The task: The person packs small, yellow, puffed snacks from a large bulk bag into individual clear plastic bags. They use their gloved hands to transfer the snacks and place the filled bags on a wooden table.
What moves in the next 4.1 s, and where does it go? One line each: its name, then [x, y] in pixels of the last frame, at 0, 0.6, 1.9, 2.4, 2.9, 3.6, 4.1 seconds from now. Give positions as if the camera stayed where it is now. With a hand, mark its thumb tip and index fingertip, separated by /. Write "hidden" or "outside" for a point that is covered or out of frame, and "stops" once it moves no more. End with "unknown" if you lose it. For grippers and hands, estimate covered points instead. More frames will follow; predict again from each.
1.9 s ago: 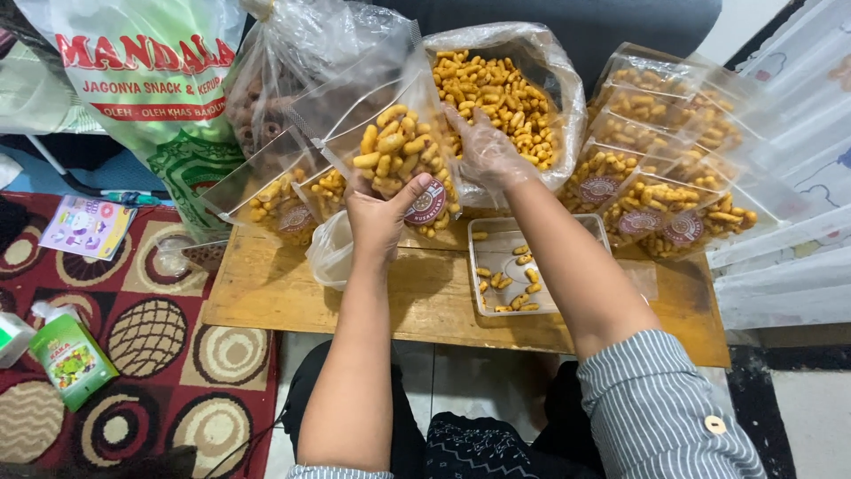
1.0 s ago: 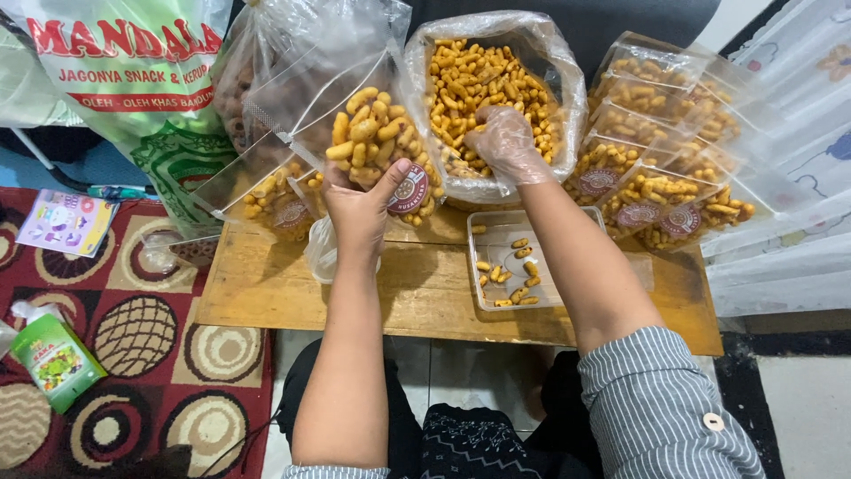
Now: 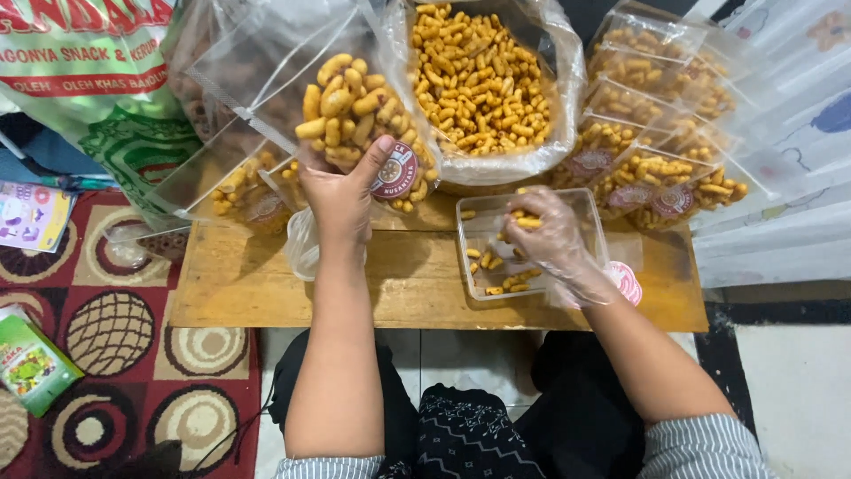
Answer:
handful of yellow puffed snacks: [527, 221] [506, 240] hidden hidden hidden hidden hidden
handful of yellow puffed snacks: hidden hidden [458, 87] [494, 66] [563, 181] hidden hidden
left hand: [388, 142]/[336, 109] [384, 139]/[330, 108] [379, 127]/[332, 100] [388, 134]/[319, 91] [384, 132]/[311, 86] [392, 138]/[315, 93] [391, 135]/[320, 93]
right hand: [508, 217]/[506, 212] [512, 226]/[502, 215] [448, 112]/[444, 63] [477, 99]/[465, 76] [551, 217]/[529, 181] [528, 233]/[506, 213] [545, 252]/[494, 241]

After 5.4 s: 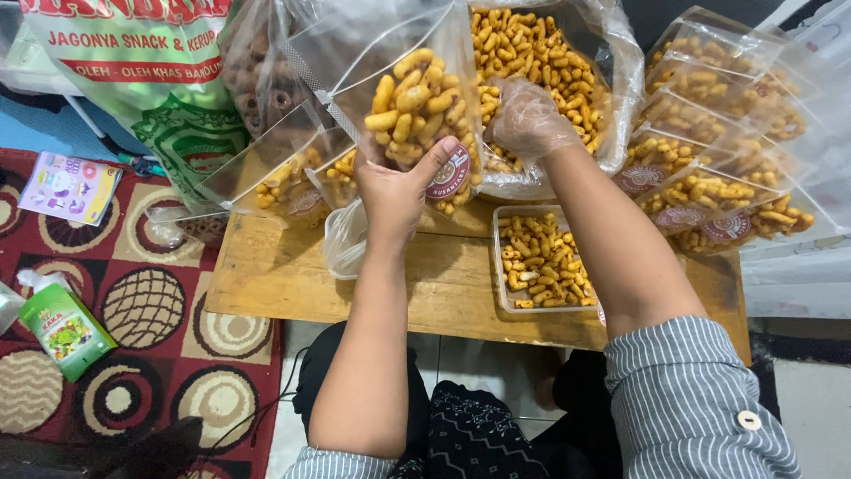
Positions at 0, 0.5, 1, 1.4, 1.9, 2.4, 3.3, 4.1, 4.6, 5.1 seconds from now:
clear zip pouch of yellow snacks: [411, 104] [416, 98] [421, 98] [426, 99] [433, 99] [419, 95] [411, 94] [416, 98] stops
handful of yellow puffed snacks: [493, 106] [554, 71] [594, 227] [578, 240] hidden hidden hidden hidden hidden hidden
handful of yellow puffed snacks: hidden hidden hidden hidden hidden hidden [500, 114] [590, 76] [608, 229] hidden
left hand: [452, 143]/[408, 108] [456, 142]/[409, 104] [461, 149]/[405, 99] [467, 150]/[401, 98] [468, 138]/[414, 98] [458, 148]/[396, 96] [455, 153]/[390, 99] [456, 141]/[405, 103] [459, 147]/[400, 97] [458, 138]/[403, 100]
right hand: [512, 129]/[506, 92] [533, 100]/[547, 51] [571, 254]/[575, 216] [559, 246]/[562, 219] [607, 239]/[593, 216] [571, 166]/[576, 127] [510, 132]/[494, 94] [569, 107]/[569, 91] [593, 237]/[592, 213] [604, 243]/[582, 226]

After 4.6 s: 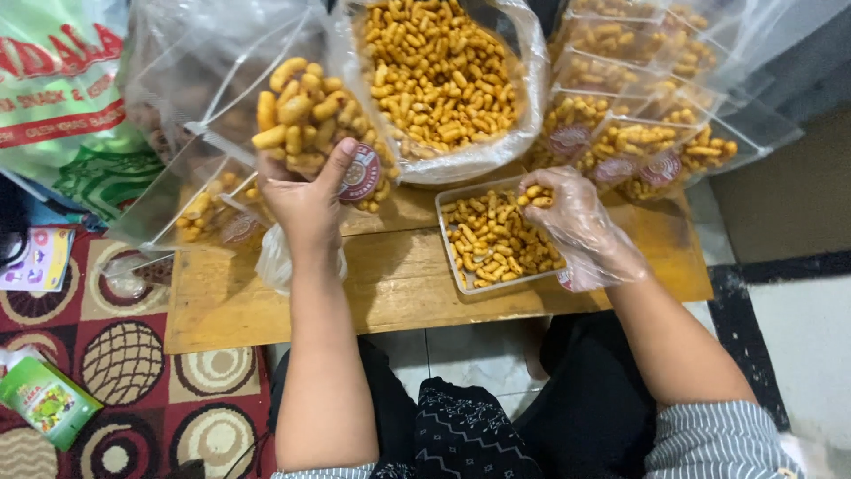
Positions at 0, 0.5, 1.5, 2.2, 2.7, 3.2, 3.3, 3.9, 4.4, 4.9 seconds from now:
handful of yellow puffed snacks: hidden hidden hidden hidden [394, 105] [443, 68] [457, 53] [515, 204] hidden hidden
left hand: [359, 149]/[285, 112] [351, 141]/[290, 114] [350, 146]/[287, 119] [342, 149]/[288, 124] [338, 149]/[283, 120] [341, 145]/[286, 115] [341, 145]/[286, 114] [349, 141]/[296, 116] stops
right hand: [524, 209]/[519, 186] [536, 212]/[514, 199] [462, 135]/[457, 115] [384, 139]/[385, 67] [391, 132]/[390, 88] [429, 95]/[426, 83] [441, 86]/[438, 70] [503, 220]/[497, 207] [468, 250]/[465, 206] [482, 254]/[481, 203]

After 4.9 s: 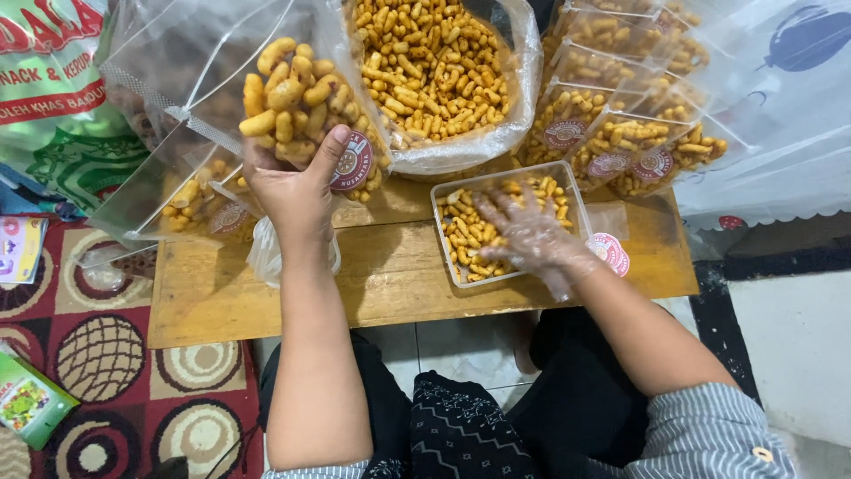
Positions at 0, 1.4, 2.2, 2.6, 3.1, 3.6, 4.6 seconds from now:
handful of yellow puffed snacks: hidden hidden [385, 101] [391, 104] [440, 58] [508, 179] hidden
right hand: [476, 249]/[475, 197] [417, 134]/[393, 82] [401, 130]/[368, 72] [398, 133]/[373, 90] [426, 86]/[421, 67] [484, 186]/[481, 173] [457, 244]/[450, 199]

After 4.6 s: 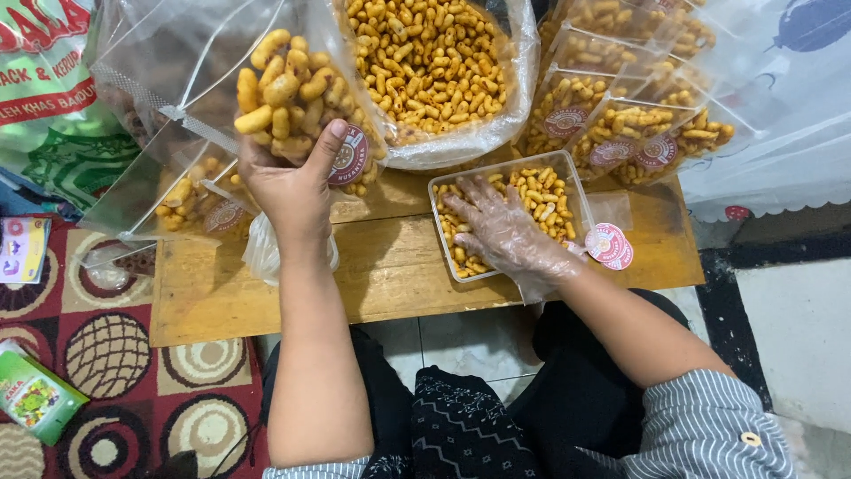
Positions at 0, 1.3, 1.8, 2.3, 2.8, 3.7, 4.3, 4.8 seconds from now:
handful of yellow puffed snacks: hidden hidden [389, 93] [393, 94] [427, 44] hidden hidden hidden
right hand: [454, 238]/[446, 191] [381, 130]/[384, 46] [393, 129]/[377, 61] [395, 126]/[388, 74] [416, 71]/[411, 55] [495, 207]/[481, 192] [468, 233]/[462, 186] [483, 234]/[485, 180]

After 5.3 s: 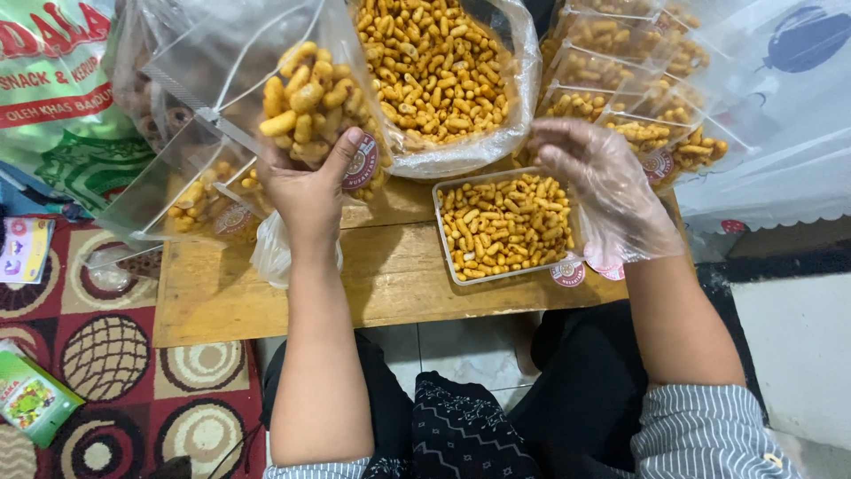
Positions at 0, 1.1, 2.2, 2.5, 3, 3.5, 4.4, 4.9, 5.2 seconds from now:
handful of yellow puffed snacks: hidden [396, 111] [427, 85] [477, 60] [521, 205] hidden hidden hidden hidden
right hand: [537, 156]/[526, 130] [396, 148]/[381, 82] [413, 112]/[407, 95] [458, 99]/[452, 73] [502, 221]/[496, 202] [542, 209]/[513, 196] [462, 242]/[462, 191] [561, 197]/[517, 201] [533, 169]/[521, 150]

